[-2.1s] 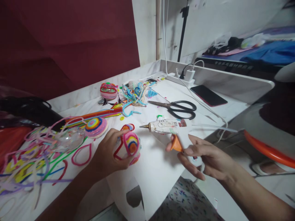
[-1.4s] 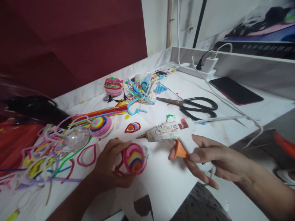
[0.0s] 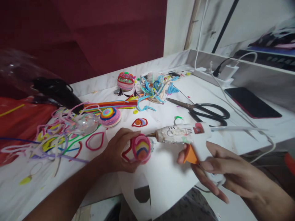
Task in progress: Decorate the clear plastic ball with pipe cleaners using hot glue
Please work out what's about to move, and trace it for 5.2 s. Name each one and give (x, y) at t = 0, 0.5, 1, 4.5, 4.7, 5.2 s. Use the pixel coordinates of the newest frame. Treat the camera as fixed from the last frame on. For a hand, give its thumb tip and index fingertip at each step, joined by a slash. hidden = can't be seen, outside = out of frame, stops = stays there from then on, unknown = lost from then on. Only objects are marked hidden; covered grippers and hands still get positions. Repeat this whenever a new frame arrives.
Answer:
clear plastic ball decorated with pink, red and rainbow pipe cleaners: (138, 149) (143, 149) (146, 149) stops
white hot glue gun with orange trigger: (193, 137) (200, 136) (208, 138) hidden (217, 111) (216, 113)
left hand: (137, 155)/(142, 134) (145, 157)/(147, 135) (147, 155)/(150, 137) stops
right hand: (199, 164)/(184, 162) (205, 170)/(227, 176) (215, 184)/(238, 197) unknown

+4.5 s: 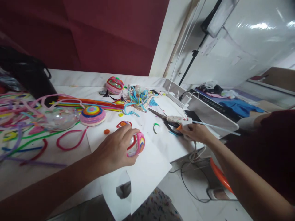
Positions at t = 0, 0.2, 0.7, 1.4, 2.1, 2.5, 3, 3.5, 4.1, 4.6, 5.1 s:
left hand: (133, 150)/(139, 133) (133, 150)/(140, 133) (133, 150)/(140, 134) (135, 148)/(141, 132) (135, 149)/(140, 134) (134, 149)/(141, 133) (134, 148)/(141, 133) (134, 148)/(142, 133) (132, 147)/(140, 131) (132, 147)/(139, 131) (131, 148)/(135, 124)

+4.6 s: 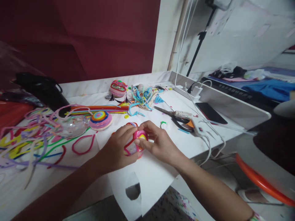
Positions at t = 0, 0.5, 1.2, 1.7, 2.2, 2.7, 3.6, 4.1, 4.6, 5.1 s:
clear plastic ball decorated with pink, red and rainbow pipe cleaners: (136, 144) (136, 143) (137, 142) (136, 143) (137, 143) (137, 143) (135, 142) (133, 139) (131, 138) (128, 136)
left hand: (136, 149)/(141, 133) (136, 150)/(136, 126) (139, 150)/(135, 128) (137, 151)/(131, 130) (133, 148)/(131, 130) (137, 149)/(135, 136) (134, 144)/(139, 132) (132, 141)/(134, 128) unknown
right hand: (135, 142)/(138, 134) (137, 142)/(136, 135) (140, 141)/(141, 135) (140, 139)/(142, 134) (140, 138)/(142, 133) (140, 138)/(141, 134) (136, 141)/(139, 128) (196, 117)/(190, 113) (203, 122)/(195, 114) (194, 122)/(199, 127)

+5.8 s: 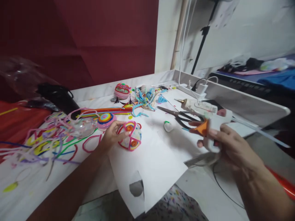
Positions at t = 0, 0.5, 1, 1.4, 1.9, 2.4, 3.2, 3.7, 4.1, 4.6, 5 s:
white hot glue gun with orange trigger: (210, 114) (172, 139) (165, 140) (162, 139) (162, 139) (162, 138) (160, 138) stops
right hand: (204, 131)/(212, 131) (169, 157)/(184, 168) (160, 158)/(170, 169) (158, 157)/(165, 170) (159, 159)/(169, 171) (160, 157)/(178, 165) (160, 159)/(172, 159) (157, 156)/(166, 160) (155, 154)/(160, 164) (158, 156)/(168, 172) (158, 157)/(164, 167)

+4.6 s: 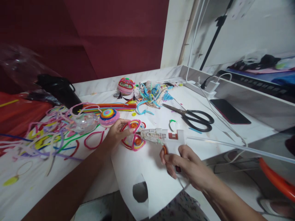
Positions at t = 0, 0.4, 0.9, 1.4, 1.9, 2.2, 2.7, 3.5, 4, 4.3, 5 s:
white hot glue gun with orange trigger: (168, 139) (168, 139) (170, 139) (170, 138) (173, 136) (180, 130) (201, 113) (198, 114) stops
left hand: (134, 130)/(130, 123) (135, 130)/(130, 123) (136, 129)/(130, 123) (136, 130)/(130, 123) (135, 130)/(130, 123) (135, 129)/(130, 123) (134, 129)/(129, 122) (135, 132)/(130, 123) (135, 133)/(131, 123) (136, 133)/(131, 123) (137, 136)/(131, 123)
right hand: (165, 158)/(177, 177) (166, 159)/(172, 171) (166, 157)/(175, 171) (166, 156)/(185, 169) (167, 153)/(182, 160) (175, 145)/(194, 151) (199, 116)/(199, 120) (177, 121)/(174, 122) (147, 131)/(137, 133) (145, 132)/(137, 135) (146, 138)/(138, 137)

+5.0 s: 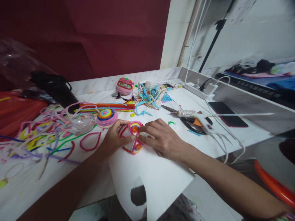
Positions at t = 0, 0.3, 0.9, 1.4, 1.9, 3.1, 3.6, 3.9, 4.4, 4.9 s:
clear plastic ball decorated with pink, red and rainbow pipe cleaners: (132, 138) (133, 137) (133, 138) (134, 137) (134, 138) (135, 140) (135, 141) (135, 142) (137, 141) (141, 132)
left hand: (135, 138)/(130, 124) (136, 139)/(130, 125) (136, 140)/(130, 125) (136, 139)/(130, 124) (136, 140)/(131, 125) (136, 145)/(134, 127) (135, 149)/(136, 127) (134, 150)/(135, 126) (134, 148)/(138, 128) (133, 135)/(136, 128)
right hand: (145, 141)/(137, 139) (150, 132)/(143, 130) (142, 131)/(144, 128) (140, 134)/(145, 128) (140, 135)/(145, 128) (144, 139)/(142, 133) (144, 142)/(142, 133) (145, 148)/(143, 134) (146, 144)/(145, 132) (144, 136)/(147, 127)

